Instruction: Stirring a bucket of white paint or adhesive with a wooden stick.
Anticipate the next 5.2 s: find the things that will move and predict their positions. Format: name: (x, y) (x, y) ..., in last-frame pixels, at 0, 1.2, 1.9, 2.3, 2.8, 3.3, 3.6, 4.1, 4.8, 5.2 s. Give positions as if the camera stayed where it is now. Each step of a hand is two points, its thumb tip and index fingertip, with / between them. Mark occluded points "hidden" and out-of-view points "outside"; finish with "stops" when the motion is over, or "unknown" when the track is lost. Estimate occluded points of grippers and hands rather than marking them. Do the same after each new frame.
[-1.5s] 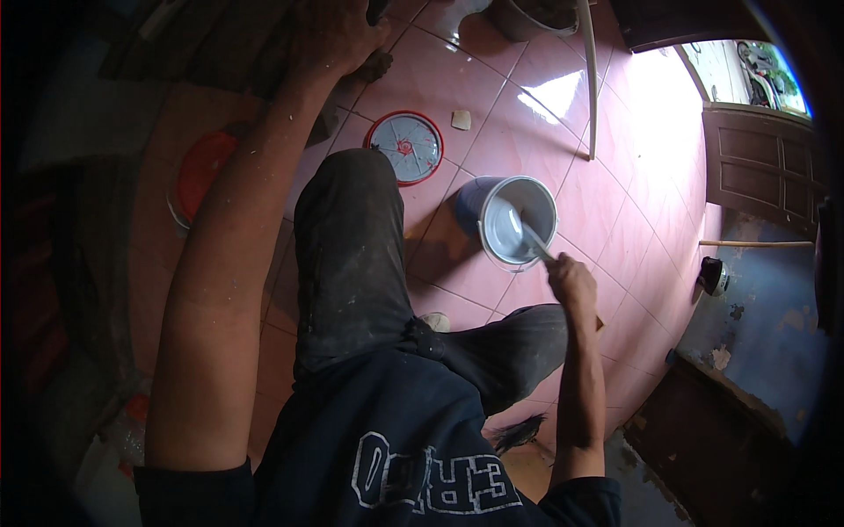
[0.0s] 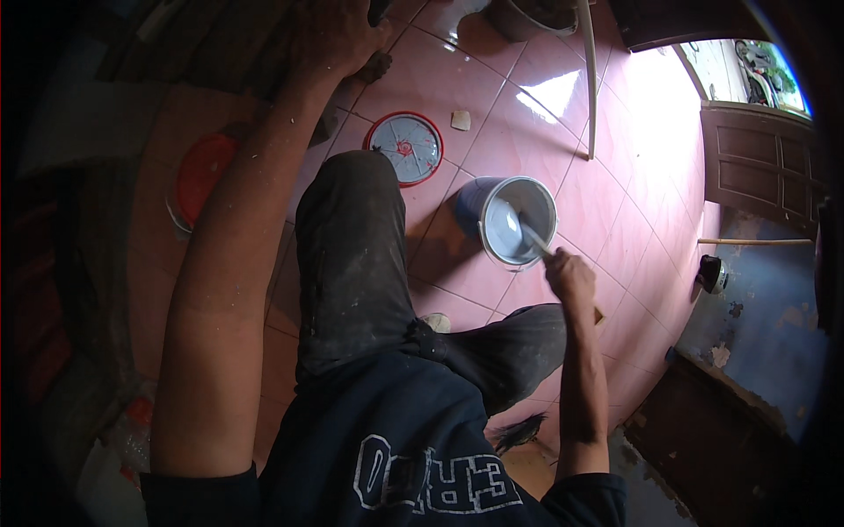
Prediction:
wooden stirring stick: (554, 262) (545, 262) (547, 271) (547, 269) (565, 246) (563, 262) (572, 251) (560, 266) (572, 257) (570, 258)
right hand: (550, 253)/(560, 263) (548, 252)/(557, 257) (548, 256)/(556, 262) (543, 254)/(552, 260) (564, 246)/(572, 252) (559, 254)/(566, 262) (566, 246)/(574, 253) (554, 254)/(563, 263) (561, 250)/(571, 260) (564, 253)/(573, 262)

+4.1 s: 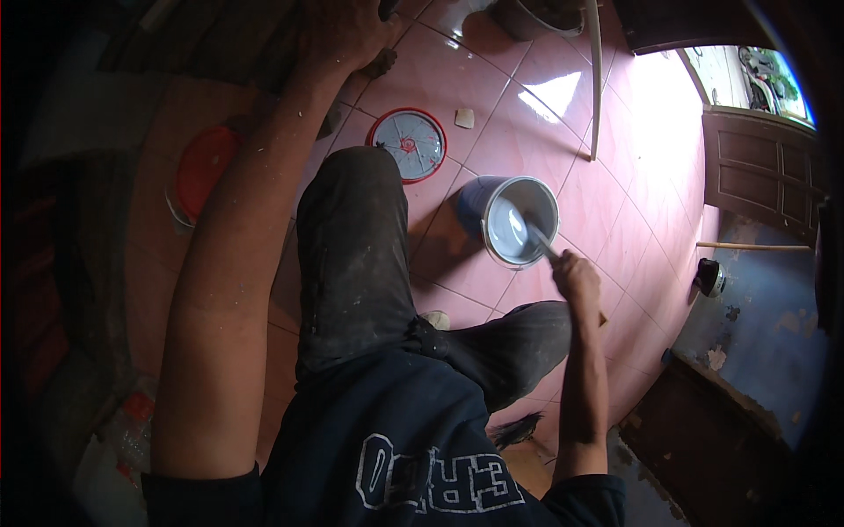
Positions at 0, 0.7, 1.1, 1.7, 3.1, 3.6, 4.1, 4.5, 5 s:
wooden stirring stick: (561, 266) (572, 257) (571, 258) (555, 261) (552, 266) (548, 266) (561, 251) (560, 249) (574, 255)

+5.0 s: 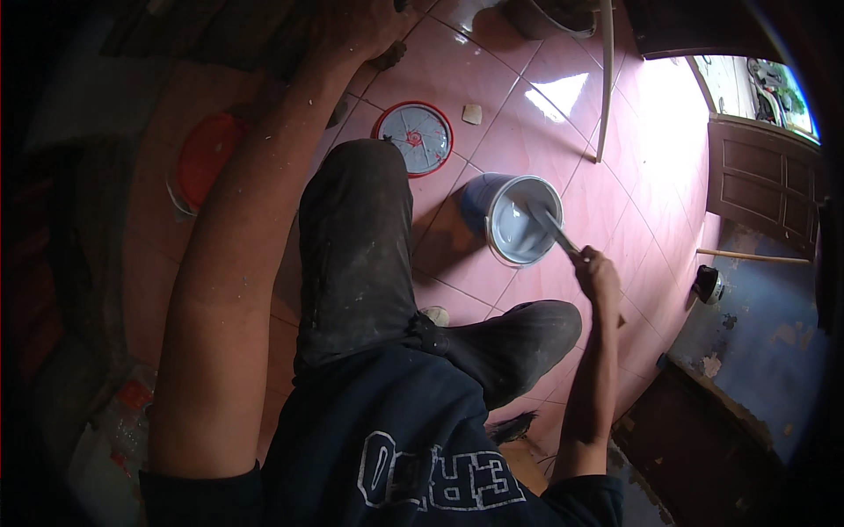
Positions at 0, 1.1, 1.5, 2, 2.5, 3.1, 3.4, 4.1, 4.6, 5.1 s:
wooden stirring stick: (578, 260) (562, 258) (560, 258) (563, 271) (624, 291) (581, 242) (563, 259) (577, 239) (572, 257) (557, 271)
right hand: (572, 254)/(578, 261) (562, 249)/(569, 254) (560, 250)/(568, 256) (565, 267)/(573, 274) (635, 312)/(647, 304) (581, 246)/(586, 238) (552, 251)/(557, 251) (573, 235)/(576, 242) (566, 248)/(570, 256) (554, 254)/(561, 263)

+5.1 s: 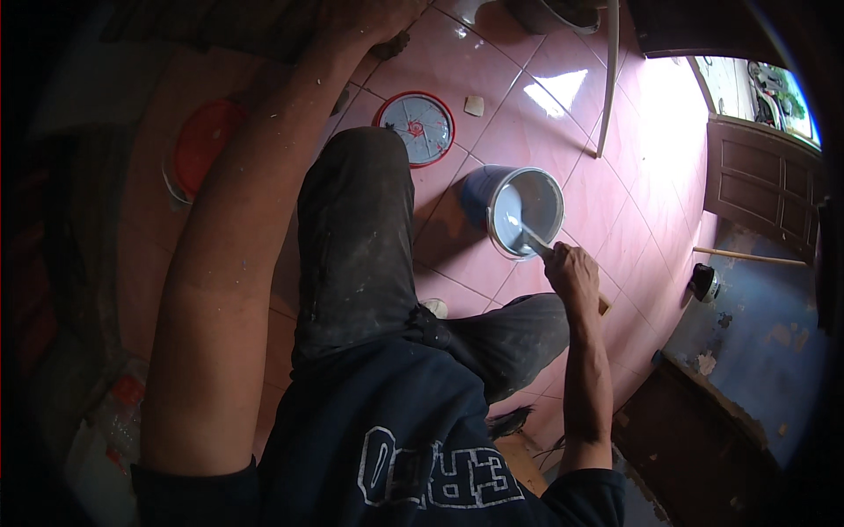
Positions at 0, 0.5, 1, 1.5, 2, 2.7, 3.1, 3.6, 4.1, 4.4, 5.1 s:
wooden stirring stick: (558, 263) (563, 252) (572, 256) (570, 248) (584, 198) (590, 213) (566, 228) (573, 213) (581, 200) (563, 219) (564, 221)
right hand: (555, 246)/(561, 255) (561, 242)/(567, 245) (566, 246)/(571, 256) (587, 259)/(591, 258) (607, 177)/(607, 183) (604, 190)/(596, 191) (599, 207)/(586, 208) (591, 190)/(581, 195) (600, 183)/(587, 190) (599, 202)/(587, 208) (598, 201)/(588, 203)

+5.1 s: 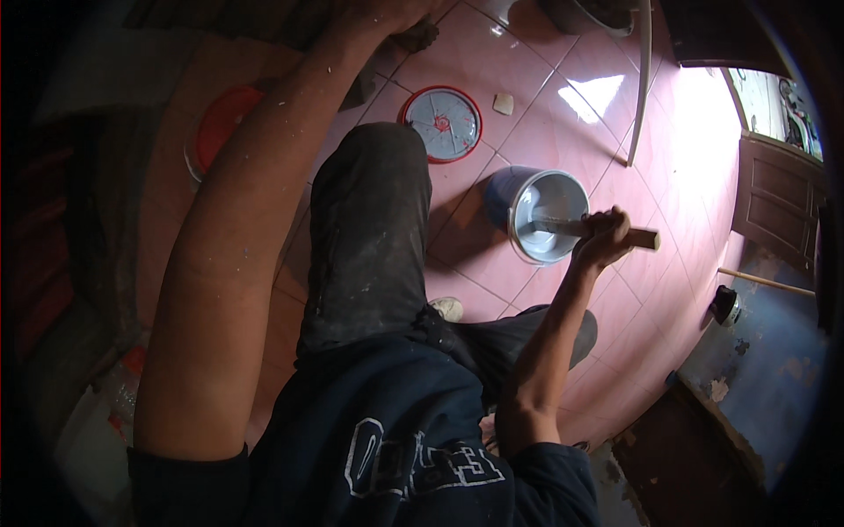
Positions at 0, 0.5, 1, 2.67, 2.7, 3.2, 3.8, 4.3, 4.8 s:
wooden stirring stick: (589, 231) (599, 241) (602, 236) (570, 231) (573, 245) (576, 251) (603, 222) (608, 216) (613, 212)
right hand: (626, 212)/(615, 213) (635, 222)/(624, 222) (627, 214)/(615, 215) (597, 204)/(587, 216) (598, 217)/(587, 230) (598, 228)/(591, 237) (620, 199)/(609, 202) (623, 196)/(612, 200) (626, 191)/(617, 195)

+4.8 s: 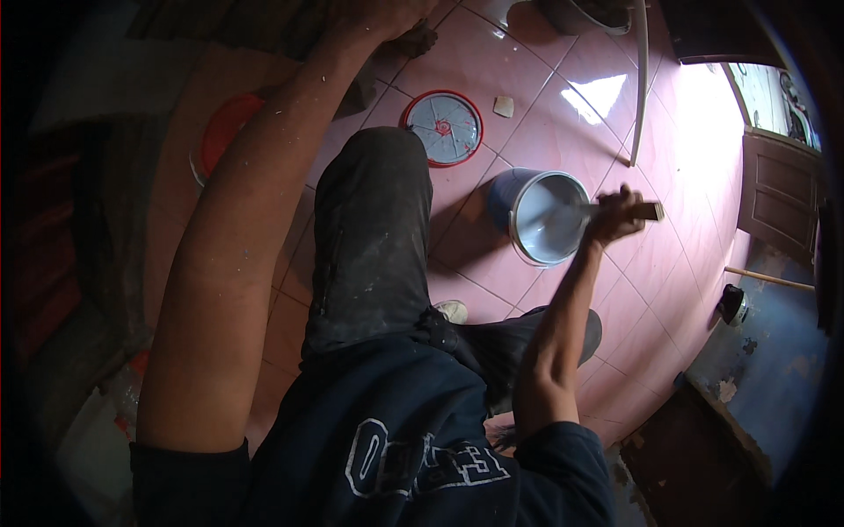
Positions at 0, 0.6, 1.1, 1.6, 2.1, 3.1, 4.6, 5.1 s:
wooden stirring stick: (612, 209) (590, 202) (581, 218) (556, 233) (558, 239) (564, 250) (585, 244) (590, 244)
right hand: (624, 189)/(615, 192) (600, 185)/(594, 195) (591, 202)/(585, 207) (565, 210)/(557, 219) (572, 216)/(564, 223) (578, 223)/(569, 226) (614, 223)/(609, 239) (618, 222)/(611, 237)

